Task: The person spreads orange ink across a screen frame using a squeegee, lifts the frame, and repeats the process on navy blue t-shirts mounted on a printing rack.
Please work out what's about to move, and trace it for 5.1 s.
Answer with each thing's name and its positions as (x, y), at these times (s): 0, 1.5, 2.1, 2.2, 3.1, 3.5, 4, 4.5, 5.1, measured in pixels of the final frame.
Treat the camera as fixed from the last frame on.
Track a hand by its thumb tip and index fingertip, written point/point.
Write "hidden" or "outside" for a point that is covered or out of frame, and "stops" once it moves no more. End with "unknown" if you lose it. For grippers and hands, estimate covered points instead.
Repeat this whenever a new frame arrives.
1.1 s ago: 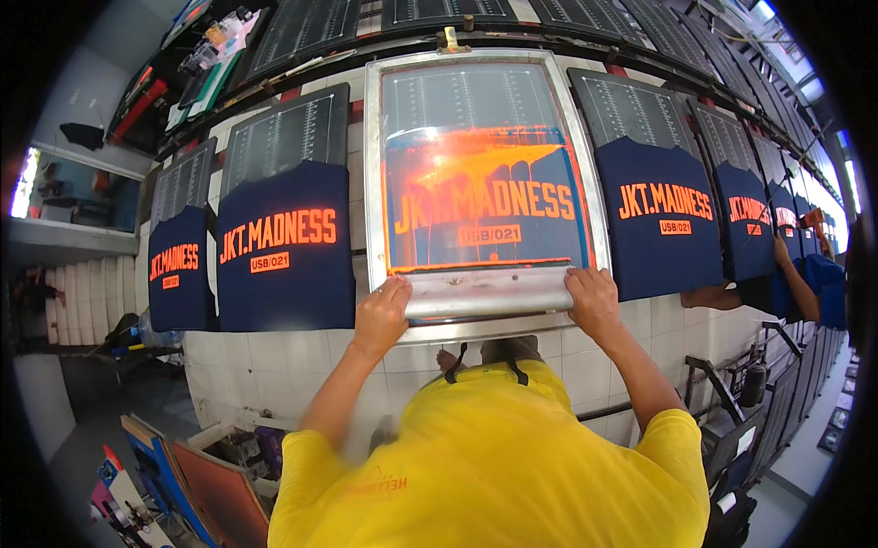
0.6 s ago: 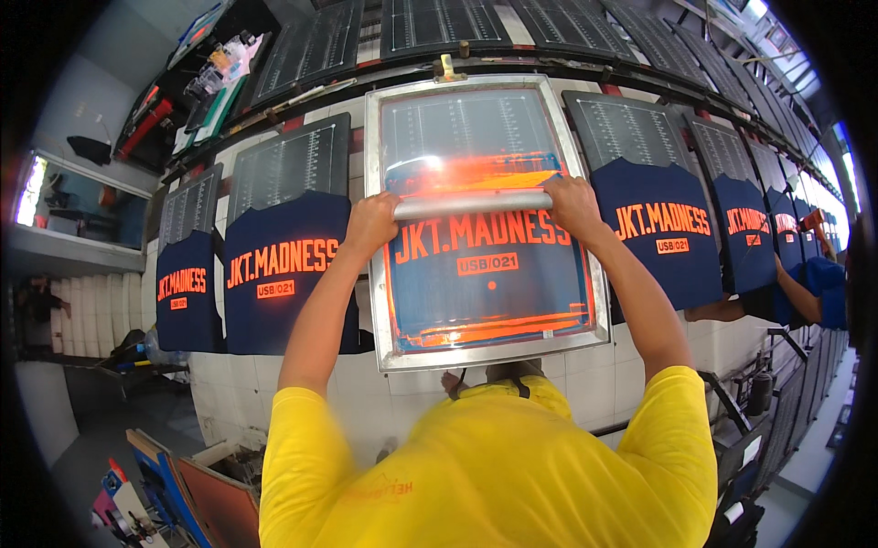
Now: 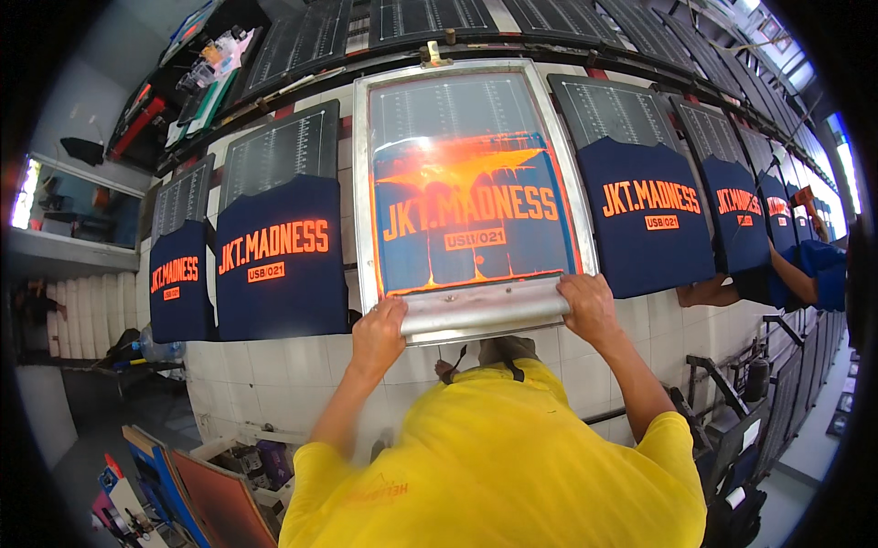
aluminum squeegee: (483, 310) (465, 136) (484, 313) (483, 315) (480, 320) (480, 320) (480, 320) (405, 347) (348, 384)
metal screen printing frame: (469, 189) (469, 189) (469, 189) (469, 189) (471, 194) (470, 189) (469, 192) (386, 206) (297, 258)
left hand: (391, 324)/(402, 307) (359, 160)/(368, 151) (396, 330)/(406, 316) (399, 336)/(408, 318) (364, 295)/(365, 289) (362, 296)/(367, 297) (354, 295)/(361, 300) (272, 336)/(284, 339) (239, 399)/(250, 405)
right hand: (571, 302)/(564, 291) (562, 133)/(561, 128) (564, 309)/(563, 294) (561, 321)/(560, 300) (597, 258)/(599, 249) (593, 251)/(593, 246) (593, 249)/(588, 261) (528, 264)/(519, 262) (436, 277)/(433, 275)

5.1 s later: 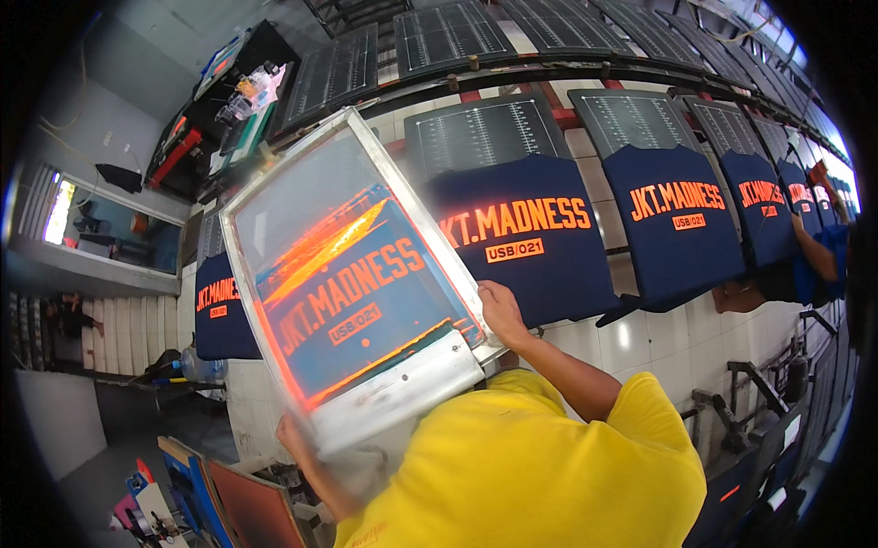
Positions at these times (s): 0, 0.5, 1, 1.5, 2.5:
aluminum squeegee: (395, 395) (356, 369) (361, 364) (357, 348) (343, 347)
metal screen printing frame: (346, 274) (324, 263) (323, 260) stops
left hand: (284, 410)/(295, 417) (263, 360)/(274, 363) (272, 344)/(281, 347) (270, 330)/(277, 333) (264, 324)/(272, 330)
right hand: (480, 287)/(476, 287) (447, 298)/(446, 294) (452, 310)/(455, 310) (442, 295)/(443, 305) (424, 293)/(425, 301)

